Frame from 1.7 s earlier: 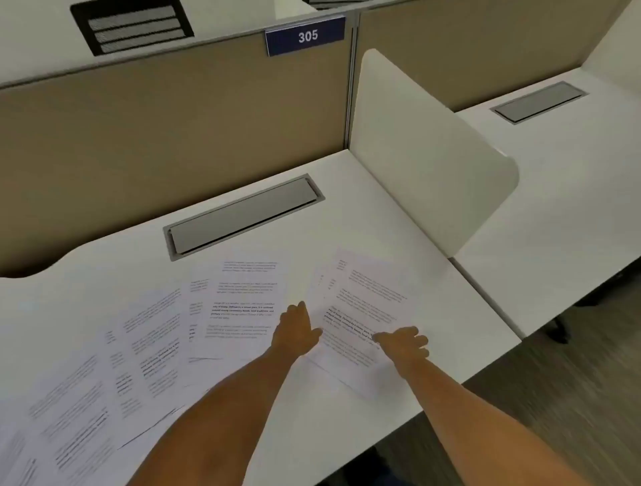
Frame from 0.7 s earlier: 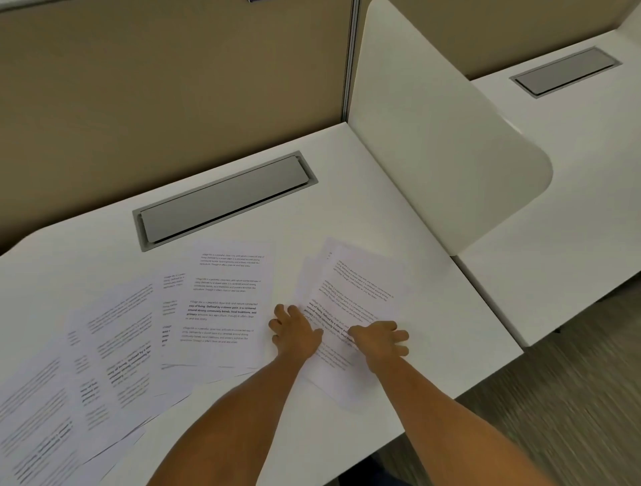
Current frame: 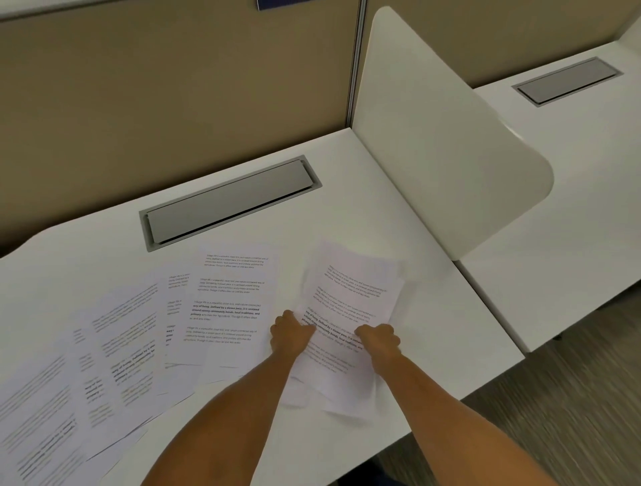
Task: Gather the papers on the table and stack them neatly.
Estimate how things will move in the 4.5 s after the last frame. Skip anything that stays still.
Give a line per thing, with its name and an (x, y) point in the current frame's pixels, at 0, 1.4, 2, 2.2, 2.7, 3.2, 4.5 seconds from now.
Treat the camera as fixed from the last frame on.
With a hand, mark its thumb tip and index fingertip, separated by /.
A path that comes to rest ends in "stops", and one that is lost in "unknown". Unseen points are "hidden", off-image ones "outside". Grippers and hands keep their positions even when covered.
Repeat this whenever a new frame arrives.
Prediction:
stack of printed white papers: (343, 323) (236, 311) (219, 310) (222, 317) (222, 315) (219, 315) (143, 350)
left hand: (317, 326)/(294, 317) (202, 306)/(198, 300) (189, 312)/(178, 315) (187, 316)/(173, 318) (188, 321)/(166, 323) (191, 323)/(177, 320) (104, 358)/(92, 365)
right hand: (358, 334)/(376, 335) (262, 310)/(264, 296) (244, 315)/(259, 302) (244, 317)/(259, 307) (239, 314)/(259, 298) (236, 317)/(251, 313) (173, 331)/(167, 323)

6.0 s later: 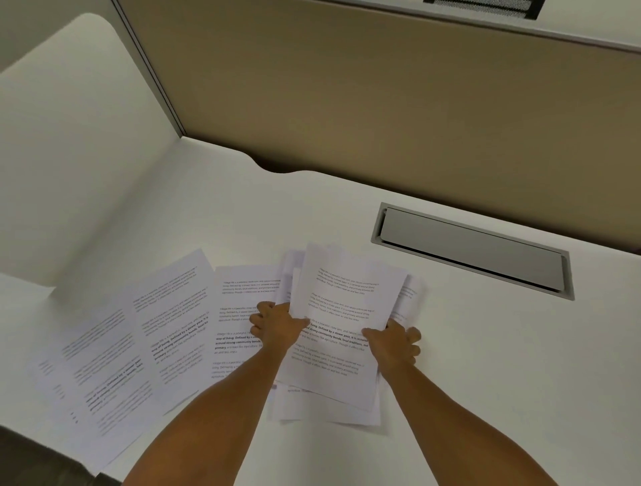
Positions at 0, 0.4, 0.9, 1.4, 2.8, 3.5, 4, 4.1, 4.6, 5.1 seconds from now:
stack of printed white papers: (339, 333) (339, 326) (341, 327) (346, 327) (344, 342) (329, 395) (282, 377) (271, 370) (253, 358) (258, 359)
left hand: (312, 319)/(291, 312) (314, 316)/(297, 307) (308, 314)/(296, 296) (313, 316)/(302, 297) (308, 340)/(305, 315) (289, 400)/(281, 362) (246, 379)/(250, 347) (233, 373)/(241, 346) (215, 358)/(218, 335) (206, 345)/(208, 343)
right hand: (361, 329)/(378, 328) (359, 325)/(387, 307) (372, 314)/(378, 313) (401, 335)/(411, 332) (376, 331)/(383, 319) (382, 356)/(372, 355) (316, 352)/(322, 336) (297, 346)/(304, 327) (273, 332)/(283, 320) (288, 339)/(293, 330)

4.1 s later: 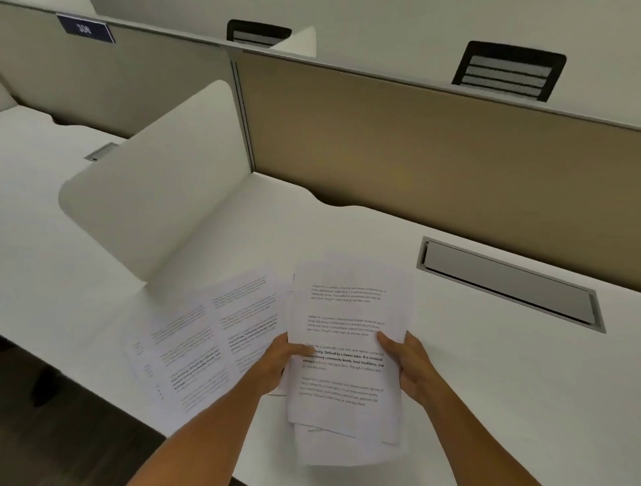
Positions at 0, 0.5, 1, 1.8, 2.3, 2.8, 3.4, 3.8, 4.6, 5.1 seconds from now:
stack of printed white papers: (348, 357) (325, 351) (326, 355) (318, 337) (319, 335) (319, 327) (270, 322) (262, 326) (260, 326) (240, 328)
left hand: (318, 355)/(319, 337) (293, 348)/(293, 329) (280, 339)/(282, 337) (295, 320)/(282, 308) (295, 320)/(293, 309) (289, 315)/(284, 303) (236, 315)/(227, 310) (229, 323)/(214, 328) (229, 325)/(222, 322) (208, 326)/(193, 317)
right hand: (374, 336)/(374, 325) (345, 327)/(351, 321) (351, 340)/(354, 333) (336, 321)/(345, 317) (343, 326)/(341, 315) (342, 311)/(343, 297) (285, 298)/(287, 287) (273, 301)/(273, 293) (272, 301)/(272, 291) (257, 301)/(265, 289)

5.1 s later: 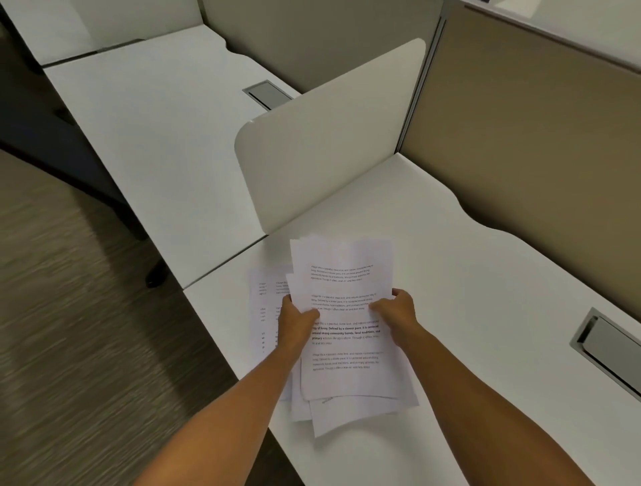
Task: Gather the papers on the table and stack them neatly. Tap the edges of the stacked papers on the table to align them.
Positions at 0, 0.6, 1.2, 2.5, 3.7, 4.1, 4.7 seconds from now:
stack of printed white papers: (347, 329) (303, 330) (307, 331) (431, 332) (600, 457) (607, 465) outside
left hand: (318, 314)/(306, 297) (271, 314)/(267, 305) (276, 315)/(274, 310) (399, 336)/(395, 305) (561, 449)/(542, 398) (562, 438)/(562, 413) (571, 464)/(567, 426)
right hand: (372, 309)/(381, 295) (325, 306)/(329, 299) (332, 308)/(342, 301) (462, 342)/(467, 324) outside outside outside

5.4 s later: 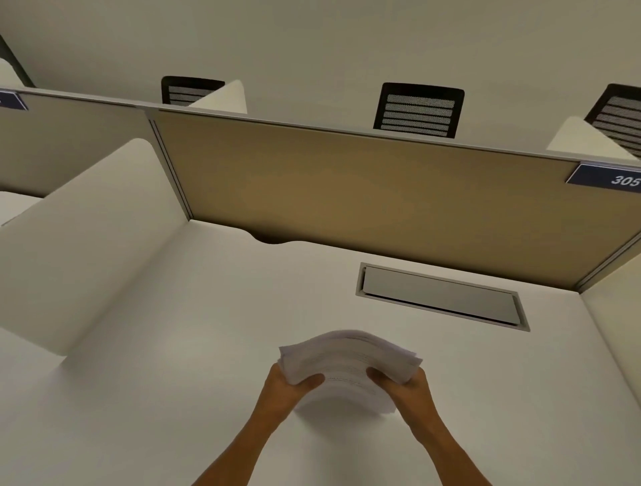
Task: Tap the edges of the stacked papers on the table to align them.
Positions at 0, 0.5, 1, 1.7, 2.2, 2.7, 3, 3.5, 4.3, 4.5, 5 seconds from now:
stack of printed white papers: (347, 372) (350, 370) (352, 374) (351, 376) (360, 393) (363, 381) (356, 387) (353, 391) (357, 387) (358, 385) (359, 382)
left hand: (322, 378)/(315, 354) (326, 365)/(324, 347) (324, 379)/(322, 360) (325, 394)/(327, 384) (335, 343)/(319, 293) (320, 359)/(315, 357) (304, 369)/(300, 366) (301, 374)/(300, 365) (303, 382)/(302, 370) (301, 377)/(299, 370) (300, 372)/(300, 364)
right hand: (368, 373)/(374, 352) (374, 370)/(377, 351) (374, 379)/(375, 362) (374, 392)/(374, 399) (382, 385)/(380, 384) (410, 373)/(411, 372) (426, 386)/(426, 371) (410, 392)/(406, 382) (411, 400)/(408, 389) (413, 396)/(409, 390) (415, 395)/(411, 385)

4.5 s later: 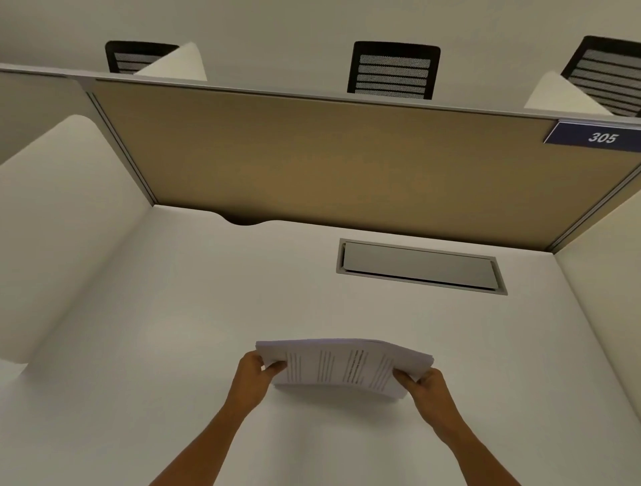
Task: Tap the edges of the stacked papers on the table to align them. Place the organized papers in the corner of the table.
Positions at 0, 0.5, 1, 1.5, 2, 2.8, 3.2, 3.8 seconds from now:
stack of printed white papers: (340, 366) (342, 362) (338, 364) (338, 363) (343, 361) (322, 360) (330, 366) (334, 361)
left hand: (282, 363)/(280, 356) (281, 358)/(280, 349) (273, 364)/(276, 356) (272, 367)/(273, 361) (276, 362)/(278, 360) (302, 323)/(306, 324) (295, 333)/(298, 331) (309, 352)/(309, 335)
right hand: (396, 372)/(392, 366) (398, 370)/(393, 361) (392, 377)/(388, 366) (396, 373)/(391, 366) (397, 369)/(397, 360) (355, 351)/(357, 314) (364, 349)/(355, 347) (368, 348)/(357, 343)

